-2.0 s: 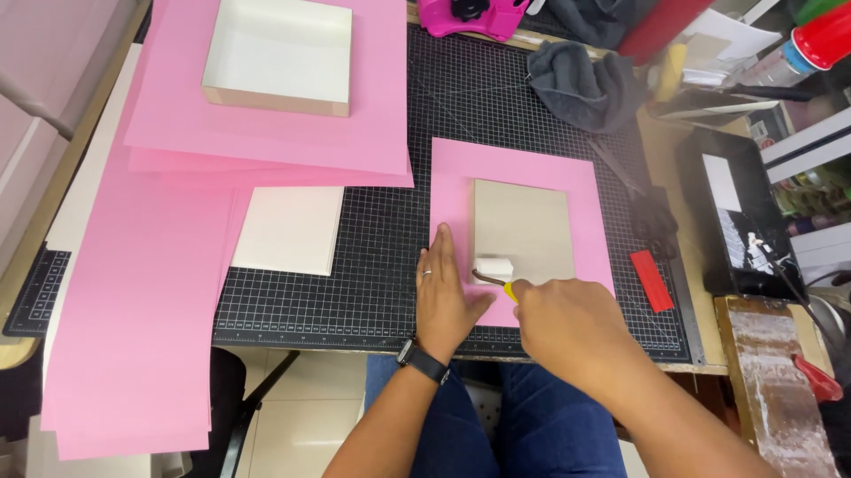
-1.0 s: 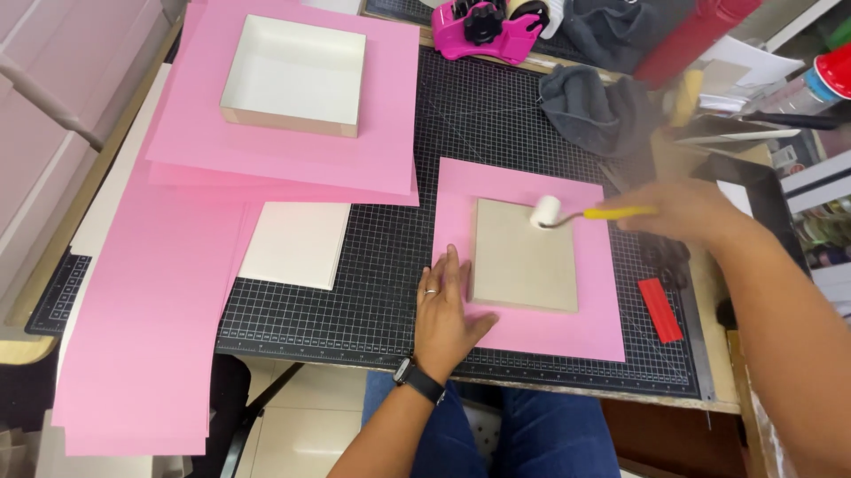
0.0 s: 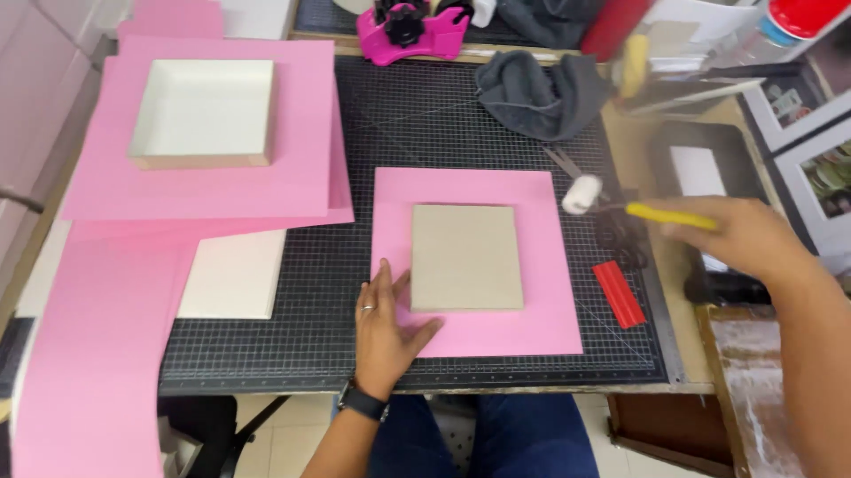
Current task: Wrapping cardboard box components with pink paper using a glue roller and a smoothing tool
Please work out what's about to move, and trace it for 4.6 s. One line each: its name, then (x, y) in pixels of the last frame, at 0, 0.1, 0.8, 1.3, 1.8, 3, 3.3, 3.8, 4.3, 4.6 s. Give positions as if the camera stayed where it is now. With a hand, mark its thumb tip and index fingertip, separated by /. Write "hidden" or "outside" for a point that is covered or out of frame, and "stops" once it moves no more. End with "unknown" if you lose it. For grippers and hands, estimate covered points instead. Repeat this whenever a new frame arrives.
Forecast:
glue roller with yellow handle: (634, 210) (705, 218) (737, 283) stops
shallow square cardboard box: (465, 258) (465, 258) (465, 258) (494, 263) (488, 240) (472, 253) stops
left hand: (442, 321)/(379, 260) (444, 322)/(382, 261) (415, 293)/(384, 252) (386, 317)/(400, 259) (430, 261)/(420, 230) (413, 265)/(417, 241) (428, 307)/(417, 266) (427, 311)/(417, 280) (421, 230)/(414, 222) (424, 230)/(416, 221)
right hand: (669, 228)/(660, 204) (722, 249)/(725, 218) (557, 276)/(551, 264) (545, 266)/(555, 255) (545, 240)/(545, 246) (517, 252)/(520, 251) (519, 293)/(524, 265) (516, 312)/(519, 307) (511, 214)/(518, 210) (513, 218)/(515, 210)

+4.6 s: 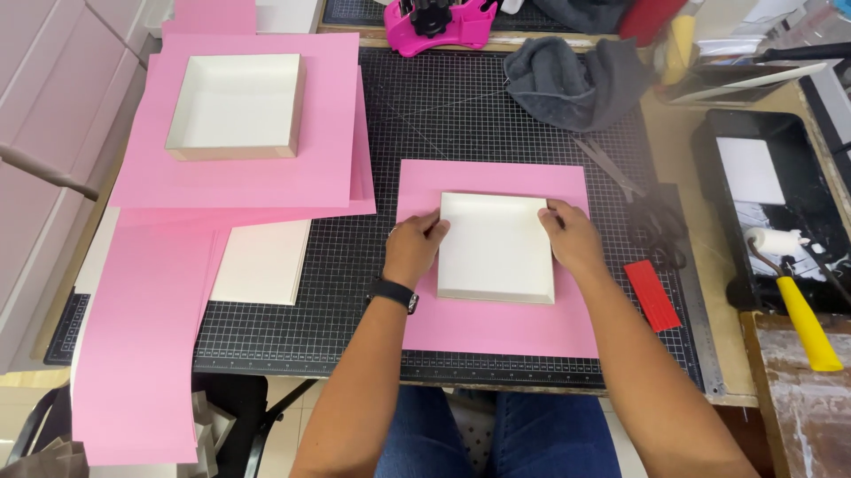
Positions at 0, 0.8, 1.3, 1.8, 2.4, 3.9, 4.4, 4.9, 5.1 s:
shallow square cardboard box: (496, 247) (508, 331) (485, 337) hidden hidden hidden hidden hidden hidden
square pink paper sheet: (496, 256) (508, 335) (456, 339) (507, 260) (501, 266) (515, 263) stops
red plastic smoothing tool: (652, 296) (652, 296) (652, 296) (652, 296) (652, 288) (482, 197) (453, 265) (454, 268) (444, 302)
left hand: (448, 221)/(441, 212) (346, 403)/(374, 389) (349, 403)/(443, 368) (543, 311)/(554, 269) (594, 299)/(589, 260) (465, 250)/(452, 218) (439, 254)/(432, 225) stops
right hand: (541, 210)/(543, 203) (444, 407)/(464, 398) (470, 423)/(484, 435) (582, 315)/(595, 292) (646, 298)/(666, 282) (500, 217)/(504, 189) (475, 273)/(462, 259) (474, 284)/(462, 270) (469, 302)/(454, 291)

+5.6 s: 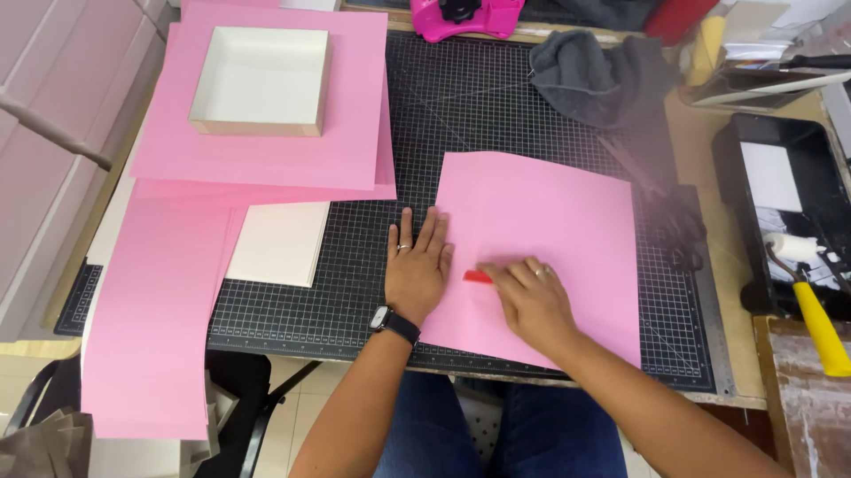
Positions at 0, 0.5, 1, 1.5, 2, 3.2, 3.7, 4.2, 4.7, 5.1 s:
square pink paper sheet: (533, 258) (533, 258) (528, 228) (525, 253) stops
red plastic smoothing tool: (477, 278) (463, 304) (529, 197) (547, 213) (507, 249) (485, 293) (562, 295) (530, 233) (515, 182) (473, 205)
left hand: (450, 247)/(445, 217) (449, 246)/(444, 216) (485, 237)/(475, 206) (518, 278)/(507, 237) (523, 370)/(516, 320) (522, 367)/(516, 318) (538, 335)/(534, 293) (523, 311)/(515, 266) (516, 302)/(508, 262) (470, 254)/(461, 225)
right hand: (498, 285)/(483, 269) (485, 304)/(468, 293) (531, 210)/(534, 186) (563, 233)/(559, 209) (535, 265)/(509, 239) (515, 283)/(495, 285) (582, 307)/(574, 287) (564, 240)/(547, 218) (531, 201)/(523, 179) (501, 214)/(488, 197)

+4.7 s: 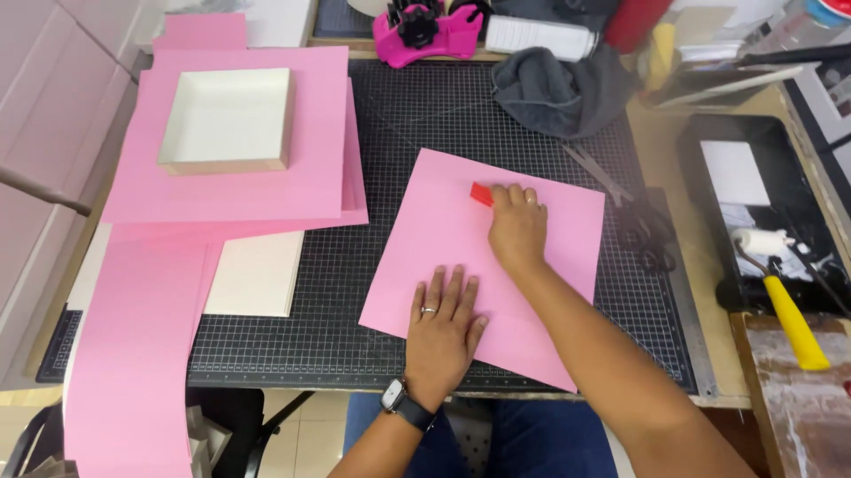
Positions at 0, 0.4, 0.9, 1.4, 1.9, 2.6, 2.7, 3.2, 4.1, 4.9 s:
square pink paper sheet: (491, 263) (491, 263) (491, 263) (491, 263) (491, 263) (473, 280) stops
red plastic smoothing tool: (483, 195) (444, 221) (446, 208) (456, 214) (497, 170) (573, 267) (572, 264) (512, 223) (525, 311) (465, 266)
left hand: (487, 315)/(477, 276) (441, 270)/(432, 242) (409, 267)/(408, 239) (406, 267)/(406, 237) (405, 276)/(401, 247) (490, 301)/(469, 251) (536, 382)/(535, 324) (541, 387)/(537, 327) (526, 407)/(530, 354) (506, 390)/(495, 339)
right hand: (500, 213)/(491, 192) (472, 228)/(459, 212) (471, 236)/(459, 217) (472, 239)/(459, 224) (506, 185)/(509, 173) (574, 277)/(574, 266) (577, 276)/(575, 262) (528, 230)/(524, 218) (543, 316)/(532, 301) (490, 270)/(466, 260)

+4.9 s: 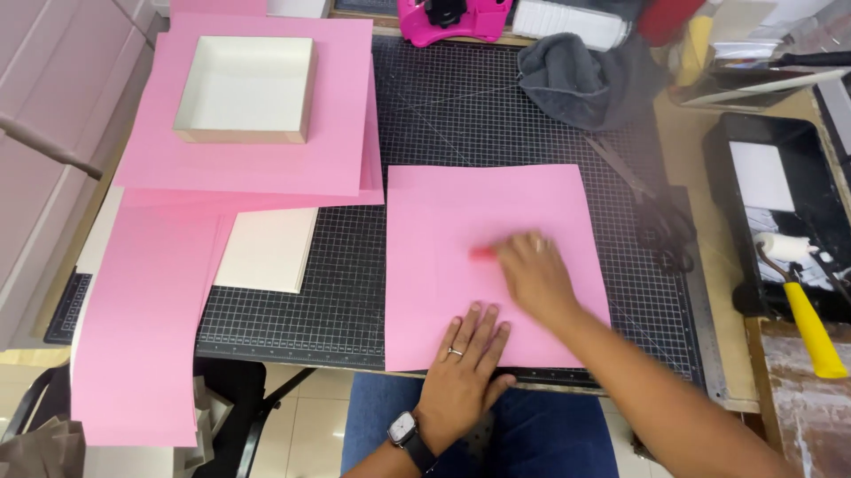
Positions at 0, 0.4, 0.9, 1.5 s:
red plastic smoothing tool: (483, 252) (467, 211) (436, 239) (435, 303)
left hand: (519, 378)/(511, 326) (475, 330)/(462, 285) (423, 295)/(419, 261) (417, 293)/(412, 260)
right hand: (508, 257)/(484, 246) (486, 226)/(475, 215) (456, 247)/(449, 239) (459, 302)/(447, 293)

